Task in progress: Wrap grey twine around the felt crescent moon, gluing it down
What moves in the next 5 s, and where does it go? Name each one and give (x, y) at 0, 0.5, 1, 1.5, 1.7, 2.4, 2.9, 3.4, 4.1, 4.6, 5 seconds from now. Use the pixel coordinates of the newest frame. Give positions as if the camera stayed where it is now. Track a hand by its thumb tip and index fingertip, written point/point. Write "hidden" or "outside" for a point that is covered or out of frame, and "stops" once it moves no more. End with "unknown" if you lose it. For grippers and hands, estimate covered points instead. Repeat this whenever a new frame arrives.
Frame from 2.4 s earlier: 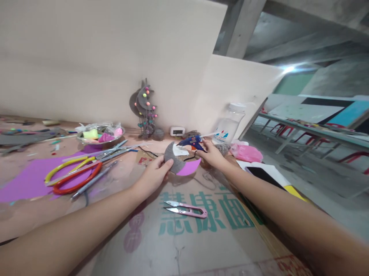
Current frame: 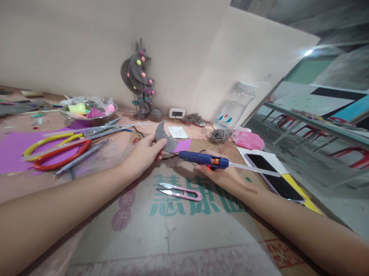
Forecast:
blue hot glue gun: (203, 159) (203, 159) (203, 159) (205, 158) (205, 157) (206, 154) (209, 152) (209, 150) (208, 119) (191, 124) (192, 123)
right hand: (194, 165)/(202, 166) (194, 165)/(201, 166) (195, 164)/(201, 166) (195, 162)/(202, 165) (196, 161)/(202, 164) (199, 160)/(203, 159) (200, 156)/(205, 158) (201, 155)/(203, 156) (203, 125)/(202, 128) (192, 133)/(194, 130) (195, 149)/(188, 142)

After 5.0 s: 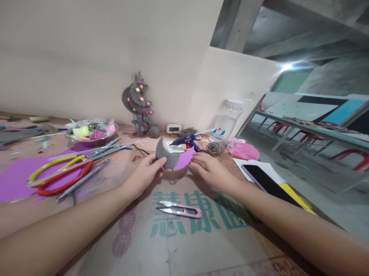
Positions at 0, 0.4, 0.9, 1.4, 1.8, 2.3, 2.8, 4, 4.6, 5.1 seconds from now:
twine-wrapped purple felt crescent moon: (171, 159) (170, 159) (175, 167) (178, 170) (177, 170) (175, 165) (174, 162) (174, 167) (174, 168) (172, 165)
grey twine strand: (186, 173) (173, 177) (179, 176) (185, 168) (185, 169) (167, 165) (167, 156) (184, 170) (188, 159) (184, 169)
left hand: (171, 158)/(166, 164) (170, 159)/(164, 152) (178, 175)/(173, 164) (180, 178)/(173, 169) (180, 183)/(175, 169) (166, 155)/(165, 158) (170, 159)/(167, 154) (175, 179)/(178, 158) (175, 179)/(178, 158) (175, 175)/(176, 155)
right hand: (191, 164)/(184, 158) (175, 182)/(173, 185) (182, 177)/(179, 178) (189, 164)/(186, 169) (187, 171)/(184, 174) (187, 167)/(188, 174) (187, 166)/(186, 172) (187, 166)/(185, 169) (196, 162)/(189, 160) (185, 170)/(186, 175)

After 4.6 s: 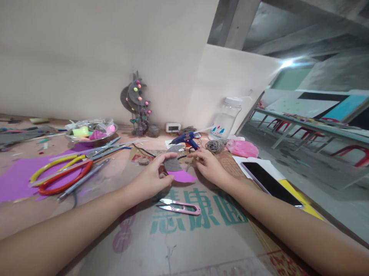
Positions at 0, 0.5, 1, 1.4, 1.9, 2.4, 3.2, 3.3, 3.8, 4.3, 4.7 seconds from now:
twine-wrapped purple felt crescent moon: (174, 166) (171, 164) (172, 162) (177, 170) (177, 175) (178, 175) (179, 175) (178, 175) (179, 170) stops
grey twine strand: (187, 157) (183, 167) (164, 157) (169, 162) (169, 167) (169, 167) (168, 170) (169, 169) (171, 165) (170, 168) (168, 164)
left hand: (175, 177)/(177, 156) (175, 173)/(175, 153) (168, 158)/(166, 150) (172, 164)/(171, 160) (177, 169)/(173, 170) (176, 169)/(173, 174) (173, 168)/(176, 169) (171, 167)/(174, 169) (168, 161)/(171, 166) (172, 166)/(172, 171) (165, 157)/(166, 165)
right hand: (195, 160)/(188, 159) (184, 168)/(185, 173) (186, 165)/(188, 170) (183, 166)/(184, 171) (181, 172)/(182, 176) (182, 170)/(184, 176) (183, 171)/(183, 176) (182, 172)/(183, 176) (187, 165)/(187, 169) stops

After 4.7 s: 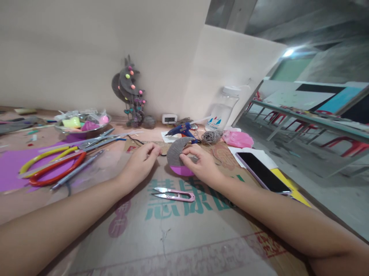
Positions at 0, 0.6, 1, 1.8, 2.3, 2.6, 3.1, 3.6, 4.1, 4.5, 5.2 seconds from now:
twine-wrapped purple felt crescent moon: (174, 159) (172, 161) (174, 161) (166, 151) (162, 148) (160, 148) (159, 146) stops
blue hot glue gun: (182, 130) (182, 130) (182, 130) (182, 130) (182, 130) (182, 130) (182, 130) (181, 129) (188, 127) (195, 136) (193, 155)
grey twine strand: (163, 154) (162, 154) (166, 154) (181, 155) (177, 164) (182, 154) (181, 164) stops
left hand: (160, 147)/(161, 155) (159, 147)/(161, 154) (168, 155)/(168, 155) (161, 146)/(163, 151) (167, 148)/(164, 150) (165, 147)/(163, 150) (164, 147)/(162, 149) stops
right hand: (182, 155)/(182, 159) (180, 157)/(181, 161) (179, 157)/(180, 161) (182, 153)/(177, 150) (179, 160)/(177, 162) (182, 153)/(181, 156) (195, 136)/(196, 132) (180, 136)/(184, 134) (186, 135)/(188, 137) (192, 143)/(193, 143) (189, 160)/(194, 162)

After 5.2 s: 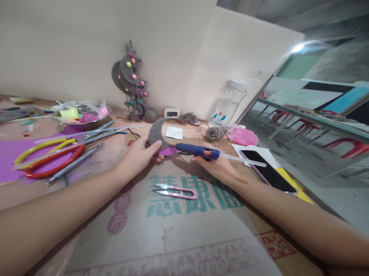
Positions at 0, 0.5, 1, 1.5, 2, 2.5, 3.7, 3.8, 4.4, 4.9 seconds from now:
twine-wrapped purple felt crescent moon: (160, 141) (160, 141) (160, 141) (160, 141) (160, 141) (162, 142) (161, 140) (160, 140) (163, 145) (168, 150)
blue hot glue gun: (197, 151) (197, 151) (197, 151) (197, 150) (197, 149) (205, 131) (187, 123) stops
grey twine strand: (184, 160) (184, 160) (184, 160) (184, 160) (184, 160) (184, 160) (180, 156) (179, 154) (187, 153) (184, 151)
left hand: (166, 142)/(164, 141) (166, 143)/(165, 141) (166, 142)/(164, 141) (166, 142)/(164, 142) (167, 143)/(164, 142) (168, 144)/(166, 144) (167, 142)/(164, 142) (167, 142)/(164, 142) (169, 146)/(167, 145) (172, 152)/(170, 153)
right hand: (192, 157)/(197, 158) (191, 157)/(197, 158) (191, 156)/(198, 158) (191, 156)/(196, 156) (192, 155)/(197, 156) (201, 136)/(198, 143) (183, 157)/(189, 153) (181, 160)/(185, 154) (188, 149)/(186, 151) (188, 147)/(186, 149)

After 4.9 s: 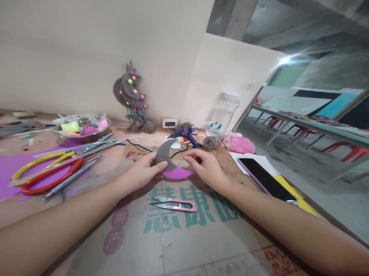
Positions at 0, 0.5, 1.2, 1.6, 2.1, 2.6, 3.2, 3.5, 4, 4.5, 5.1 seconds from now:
pink thread snips: (175, 205) (175, 205) (175, 205) (175, 205) (175, 205) (170, 206) (194, 168) (193, 172) stops
grey twine strand: (181, 162) (183, 166) (180, 169) (180, 171) (186, 172) stops
right hand: (185, 157)/(183, 160) (187, 153)/(183, 158) (184, 173)/(177, 167) (181, 172)/(181, 173) (193, 166)/(182, 158) (181, 223)/(179, 207) (201, 168)/(192, 170) (199, 170)/(200, 179) (193, 171)/(194, 178) (193, 171)/(194, 177) (201, 174)/(200, 178)

